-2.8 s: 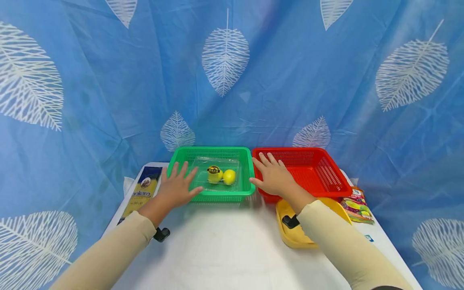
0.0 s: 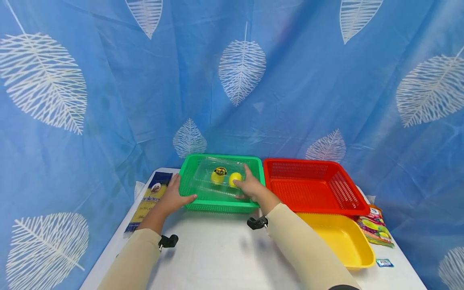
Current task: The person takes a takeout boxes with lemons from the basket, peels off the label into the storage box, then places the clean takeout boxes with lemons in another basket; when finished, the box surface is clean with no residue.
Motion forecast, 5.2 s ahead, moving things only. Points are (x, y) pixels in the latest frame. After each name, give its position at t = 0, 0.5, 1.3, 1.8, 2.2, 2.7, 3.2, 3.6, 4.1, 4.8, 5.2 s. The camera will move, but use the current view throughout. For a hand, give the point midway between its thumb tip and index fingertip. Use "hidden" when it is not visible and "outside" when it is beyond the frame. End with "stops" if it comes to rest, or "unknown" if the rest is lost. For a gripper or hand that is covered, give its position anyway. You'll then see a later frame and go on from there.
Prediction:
clear plastic takeout box with lemons: (219, 178) (220, 173) (223, 197) (228, 231) (232, 244) (235, 235) stops
round black and yellow label sticker: (220, 171) (222, 167) (225, 190) (230, 221) (232, 235) (235, 228) stops
right hand: (241, 172) (244, 167) (250, 189) (257, 215) (259, 230) (259, 226) (259, 227) (259, 227) (259, 227) (248, 220) (244, 229)

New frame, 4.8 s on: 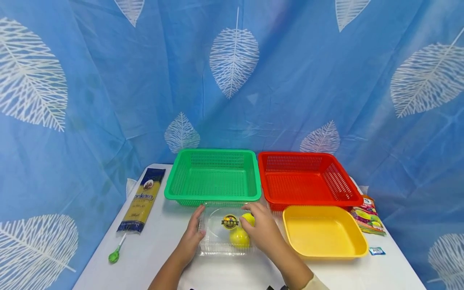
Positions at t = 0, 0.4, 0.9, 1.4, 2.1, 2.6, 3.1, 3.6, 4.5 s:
round black and yellow label sticker: (230, 222) (230, 222) (230, 222) (229, 222) (229, 222) (229, 222) (230, 222) (229, 222) (237, 213)
right hand: (243, 215) (240, 224) (240, 226) (242, 224) (241, 224) (240, 225) (241, 226) (240, 224) (247, 218)

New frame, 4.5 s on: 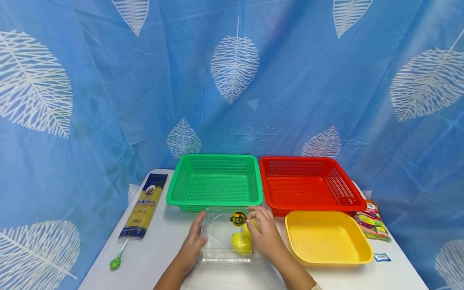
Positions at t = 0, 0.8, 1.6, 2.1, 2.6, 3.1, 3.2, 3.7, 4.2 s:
round black and yellow label sticker: (239, 218) (304, 217) (312, 237) stops
right hand: (249, 224) (313, 223) (321, 241) (321, 242) (321, 243) (330, 222) (337, 214) (355, 190) (344, 194)

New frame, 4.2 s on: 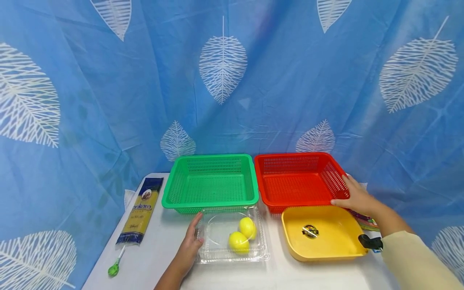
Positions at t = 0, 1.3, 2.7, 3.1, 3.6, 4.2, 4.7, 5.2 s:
clear plastic takeout box with lemons: (232, 234) (233, 239) (251, 189) (266, 179) (287, 175) (299, 178) (296, 179) (299, 180)
left hand: (202, 226) (205, 233) (221, 185) (241, 172) (267, 166) (286, 171) (287, 172) (282, 172)

